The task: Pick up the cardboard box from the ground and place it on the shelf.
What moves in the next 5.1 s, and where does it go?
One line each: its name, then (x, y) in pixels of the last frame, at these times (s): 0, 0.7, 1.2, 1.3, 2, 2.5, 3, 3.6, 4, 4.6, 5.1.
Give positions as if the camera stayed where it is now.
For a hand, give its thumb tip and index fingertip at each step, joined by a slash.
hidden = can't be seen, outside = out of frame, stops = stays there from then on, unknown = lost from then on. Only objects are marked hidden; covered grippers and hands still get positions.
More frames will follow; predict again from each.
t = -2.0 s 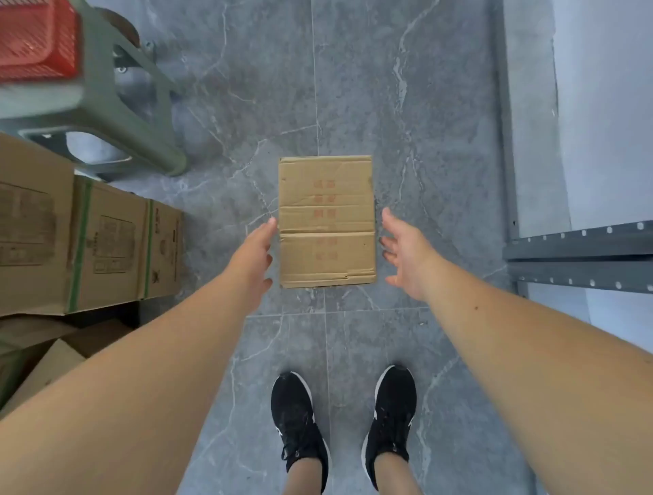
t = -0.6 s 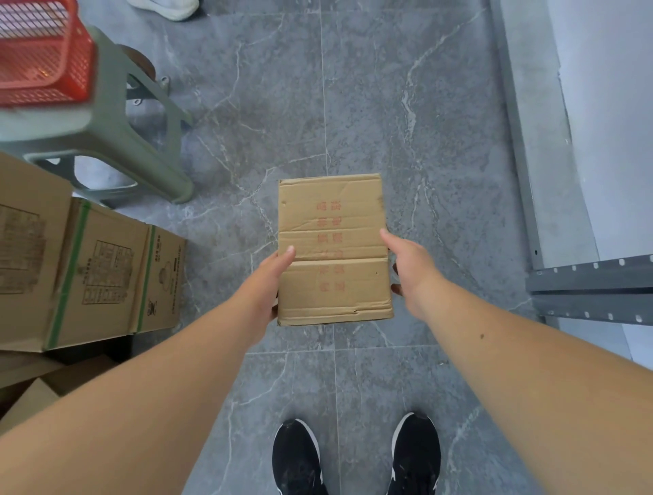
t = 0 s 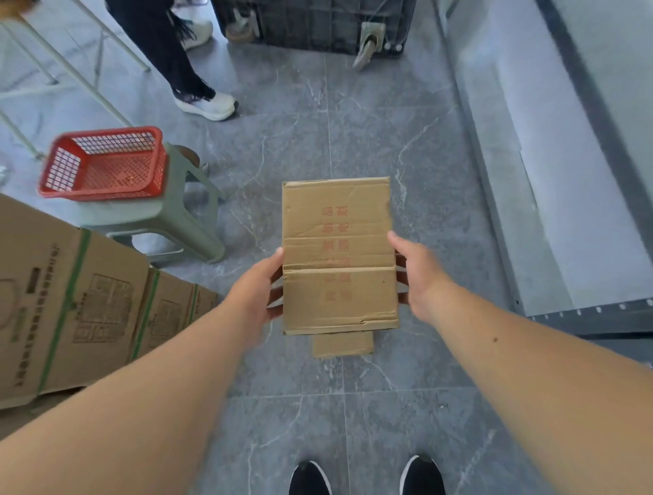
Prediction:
larger cardboard box with red print and handwritten labels: (339, 256) outside hidden hidden hidden hidden hidden hidden hidden hidden hidden
left hand: (283, 249)/(298, 255) outside unknown
right hand: (383, 224)/(378, 241) outside unknown

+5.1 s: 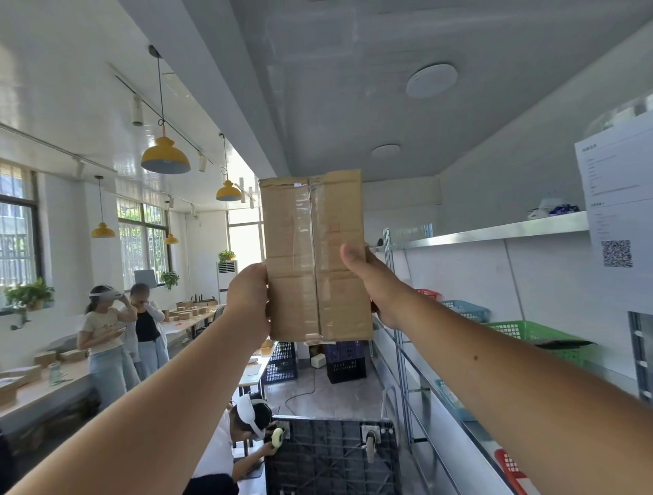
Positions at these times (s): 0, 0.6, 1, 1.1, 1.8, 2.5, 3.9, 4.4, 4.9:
larger cardboard box with red print and handwritten labels: (316, 257) (334, 262) (338, 261) (337, 263) (336, 264) (328, 267) (348, 287) (382, 379) (421, 486)
left hand: (271, 269)/(278, 273) (293, 258)/(297, 274) (297, 261)/(294, 268) (295, 261)/(298, 269) (296, 266)/(286, 274) (287, 282)/(285, 279) (289, 286)/(307, 297) unknown
right hand: (343, 234)/(350, 240) (355, 249)/(346, 261) (365, 252)/(351, 262) (362, 251)/(350, 263) (371, 255)/(361, 266) (383, 255)/(379, 271) (401, 273)/(384, 291) unknown

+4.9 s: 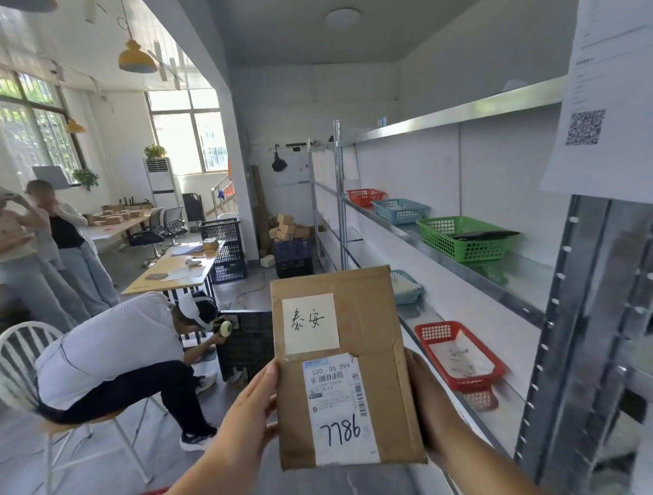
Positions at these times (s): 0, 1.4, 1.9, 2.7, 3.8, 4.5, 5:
larger cardboard box with red print and handwritten labels: (344, 369) (481, 416) outside hidden hidden hidden hidden
left hand: (275, 359)/(296, 357) (384, 353)/(418, 373) (582, 445)/outside unknown
right hand: (398, 345)/(374, 350) (581, 449)/(529, 440) outside unknown

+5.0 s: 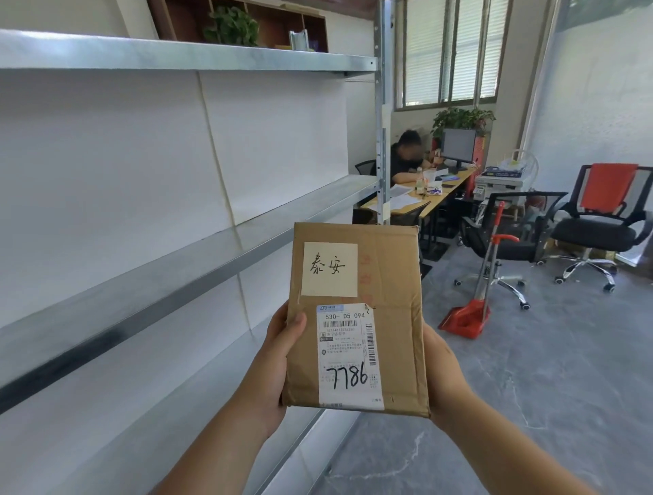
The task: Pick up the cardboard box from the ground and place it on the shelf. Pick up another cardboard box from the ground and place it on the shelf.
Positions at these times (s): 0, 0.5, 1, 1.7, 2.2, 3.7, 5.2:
larger cardboard box with red print and handwritten labels: (356, 319) (415, 322) (399, 296) (360, 271) (356, 269) (336, 258) (349, 255)
left hand: (305, 311)/(310, 299) (379, 302)/(390, 303) (370, 274)/(378, 282) (340, 249)/(341, 255) (344, 256)/(332, 251) (345, 259)/(328, 254) (190, 354)/(142, 383)
right hand: (403, 317)/(384, 328) (458, 322)/(432, 339) (437, 300)/(430, 296) (386, 270)/(382, 279) (369, 269)/(368, 280) (352, 270)/(356, 283) (258, 304)/(255, 300)

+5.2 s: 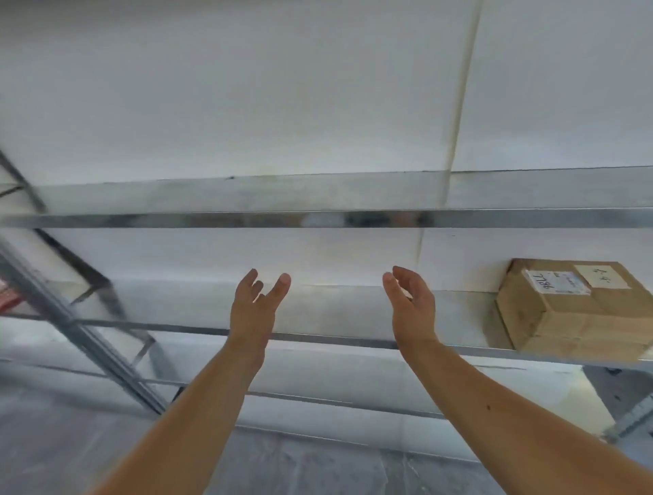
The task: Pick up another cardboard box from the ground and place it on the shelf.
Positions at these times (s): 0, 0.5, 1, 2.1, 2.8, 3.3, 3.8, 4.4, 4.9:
left hand: (285, 272)/(259, 266) (61, 326)/(22, 322) outside outside outside outside outside outside outside
right hand: (384, 274)/(389, 268) (170, 304)/(183, 289) outside/(10, 276) outside outside outside outside outside outside

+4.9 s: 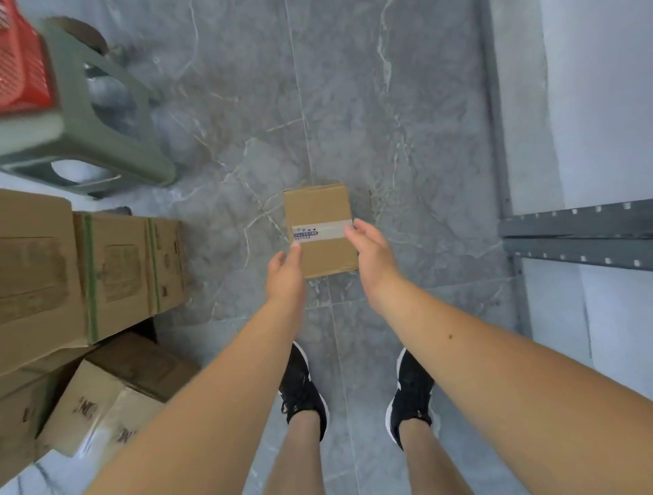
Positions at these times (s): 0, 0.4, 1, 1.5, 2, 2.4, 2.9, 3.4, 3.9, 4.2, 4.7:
smaller cardboard box with white tape strip: (320, 231) (322, 229) (319, 220) (310, 63) hidden hidden hidden hidden hidden hidden hidden
left hand: (298, 244)/(287, 252) (293, 218)/(275, 224) (295, 202)/(293, 219) outside/(237, 40) unknown
right hand: (335, 222)/(347, 222) (337, 216)/(360, 213) (324, 210)/(335, 211) (319, 10)/(341, 44) unknown

